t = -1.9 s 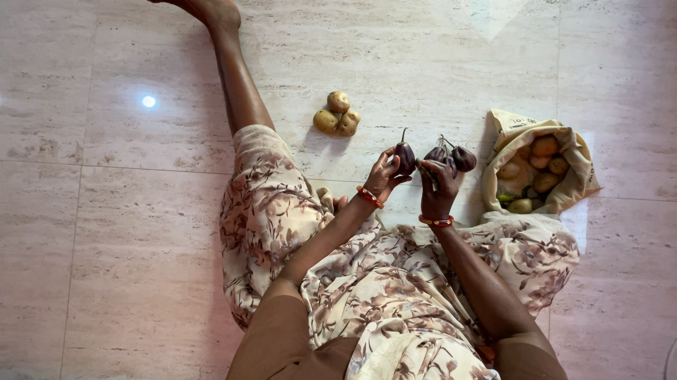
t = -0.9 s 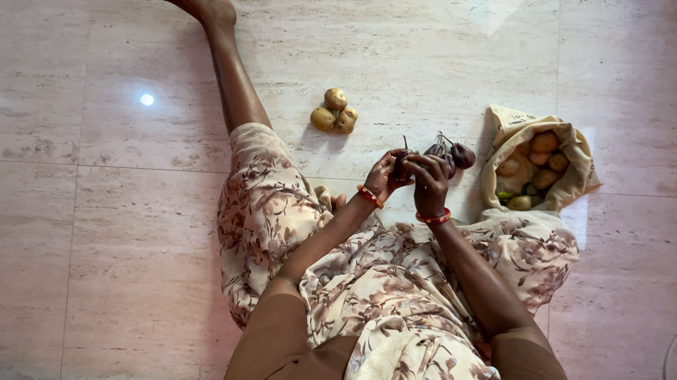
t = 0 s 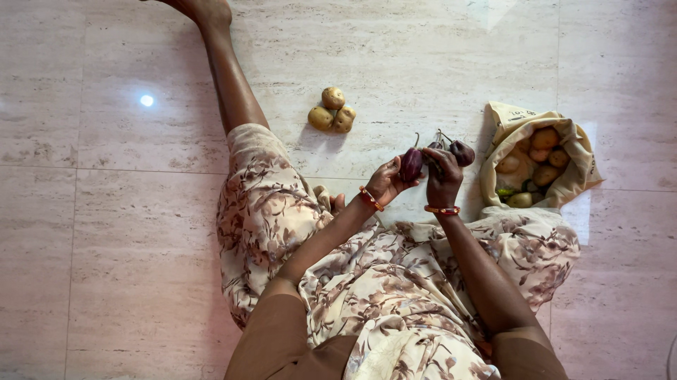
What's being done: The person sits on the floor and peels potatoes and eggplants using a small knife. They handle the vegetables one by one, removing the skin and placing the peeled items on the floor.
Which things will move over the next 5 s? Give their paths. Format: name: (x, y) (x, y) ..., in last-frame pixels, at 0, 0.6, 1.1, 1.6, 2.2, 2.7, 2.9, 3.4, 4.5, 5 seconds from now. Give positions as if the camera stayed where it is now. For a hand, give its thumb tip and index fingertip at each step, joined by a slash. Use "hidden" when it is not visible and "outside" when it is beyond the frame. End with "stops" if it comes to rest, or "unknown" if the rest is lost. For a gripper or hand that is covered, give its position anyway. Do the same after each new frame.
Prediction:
dark purple eggplant: (410, 164) (399, 158) (399, 161) (410, 165) (421, 133) (419, 127) stops
purple eggplant: hidden hidden hidden hidden hidden hidden hidden hidden (484, 168) (377, 173)
folded green checked cloth: (435, 169) (413, 176) (423, 171) (431, 170) (484, 159) (557, 176) (564, 184) (551, 171) (503, 181) (407, 164)
left hand: (397, 156)/(413, 155) (383, 150)/(401, 153) (383, 150)/(402, 149) (400, 162)/(405, 152) (423, 147)/(425, 122) (452, 159)/(445, 129) (446, 159)/(441, 138) (450, 188)/(456, 166) (460, 183)/(465, 149) (369, 163)/(380, 164)
right hand: (429, 161)/(426, 148) (404, 173)/(403, 163) (414, 165)/(416, 156) (422, 164)/(423, 154) (489, 157)/(485, 145) (544, 169)/(548, 168) (552, 182)/(555, 179) (542, 174)/(550, 165) (500, 162)/(500, 165) (400, 162)/(403, 152)

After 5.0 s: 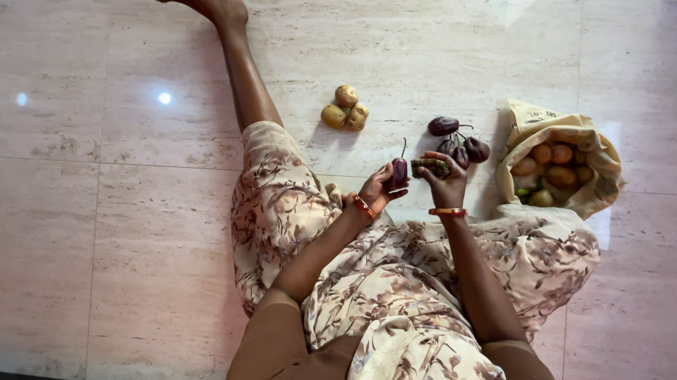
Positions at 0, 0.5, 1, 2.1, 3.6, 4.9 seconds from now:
purple eggplant: (397, 175) (397, 172) (392, 166) (401, 164) (393, 160) (400, 161)
folded green checked cloth: (429, 168) (417, 178) (409, 183) (423, 172) stops
left hand: (389, 165)/(400, 165) (391, 167)/(398, 160) (389, 155)/(398, 150) stops
right hand: (422, 165)/(425, 155) (411, 168)/(410, 166) (402, 174)/(402, 172) (414, 163)/(414, 154) (408, 168)/(414, 157) (415, 163)/(413, 155)

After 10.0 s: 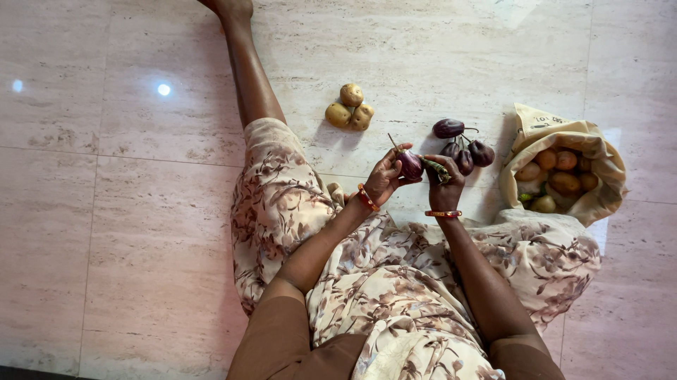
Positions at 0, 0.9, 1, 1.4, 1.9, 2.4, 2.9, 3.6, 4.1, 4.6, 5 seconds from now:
purple eggplant: (409, 164) (405, 163) (401, 161) (405, 160) (400, 159) (410, 159) (401, 156) (403, 158) (410, 161) (409, 157) (486, 123)
folded green checked cloth: (437, 171) (431, 177) (427, 178) (409, 192) (423, 179) (415, 188) (422, 180) (426, 182) (435, 178) (471, 166) (618, 194)
left hand: (398, 160)/(408, 147) (393, 155)/(410, 149) (395, 156)/(408, 148) (393, 152)/(406, 146) (397, 157)/(406, 143) (400, 159)/(412, 151) (398, 157)/(406, 146) (398, 157)/(408, 148) (400, 159)/(412, 148) (416, 158)/(413, 143) (483, 134)/(498, 113)
right hand: (424, 164)/(426, 157) (422, 167)/(421, 159) (418, 170)/(418, 161) (403, 184)/(401, 173) (418, 172)/(416, 161) (407, 179)/(408, 169) (416, 173)/(416, 163) (421, 170)/(419, 164) (430, 169)/(425, 161) (462, 155)/(460, 150) (609, 190)/(606, 179)

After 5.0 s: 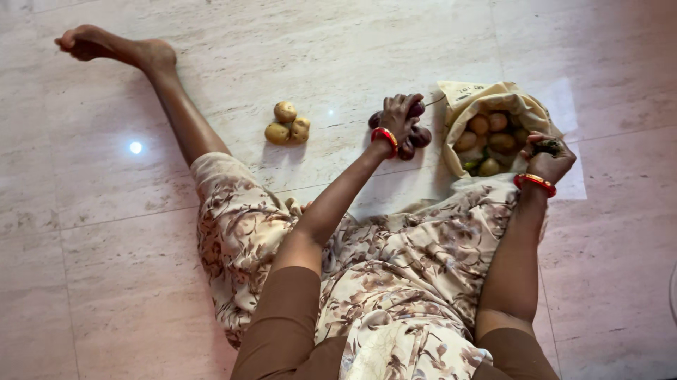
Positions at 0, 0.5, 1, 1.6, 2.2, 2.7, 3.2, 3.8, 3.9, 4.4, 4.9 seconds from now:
folded green checked cloth: (547, 147) (511, 118) (511, 103) (523, 119) (510, 127) (466, 146) (363, 168) (372, 162) (375, 160) (340, 173) (354, 168)
yellow-brown potato: hidden hidden hidden hidden hidden hidden (337, 174) (343, 169) (345, 166) (342, 160) (348, 162)
cream cloth vegetable bag: (495, 132) (495, 132) (502, 123) (508, 121) (498, 128) (488, 134) (478, 117) stops
left hand: (413, 119)/(420, 97) (414, 116)/(427, 109) (412, 108)/(423, 99) (393, 99)/(398, 90) (358, 189)/(363, 183) (353, 186)/(360, 182) (324, 161)/(336, 163) (340, 165)/(338, 156) (338, 162)/(339, 153) (331, 161)/(340, 148) (331, 159)/(345, 150)
right hand: (539, 144)/(533, 135) (511, 122)/(513, 114) (513, 95)/(528, 90) (501, 126)/(534, 118) (504, 130)/(525, 114) (457, 150)/(472, 140) (361, 154)/(357, 161) (368, 163)/(369, 151) (370, 162)/(372, 153) (340, 171)/(333, 166) (351, 161)/(340, 150)

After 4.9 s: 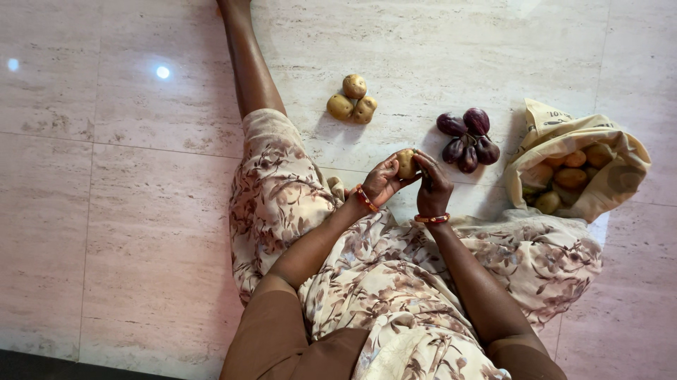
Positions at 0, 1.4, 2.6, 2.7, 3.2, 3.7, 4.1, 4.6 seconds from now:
folded green checked cloth: (424, 177) (421, 176) (404, 159) (404, 146) (414, 129) (426, 109) hidden hidden
yellow-brown potato: (406, 164) (404, 164) (402, 142) (401, 128) (378, 91) (380, 99) stops
left hand: (395, 158)/(411, 152) (384, 148)/(410, 152) (395, 135)/(386, 109) (383, 120)/(370, 85) (371, 125)/(357, 75) (372, 140)/(363, 90) (370, 144)/(357, 93) (404, 180)/(405, 168)
right hand: (422, 168)/(417, 155) (416, 166)/(412, 153) (407, 149)/(408, 141) (408, 136)/(409, 128) (387, 95)/(383, 89) (427, 119)/(415, 98) (559, 189)/(568, 180) (535, 185)/(550, 180)

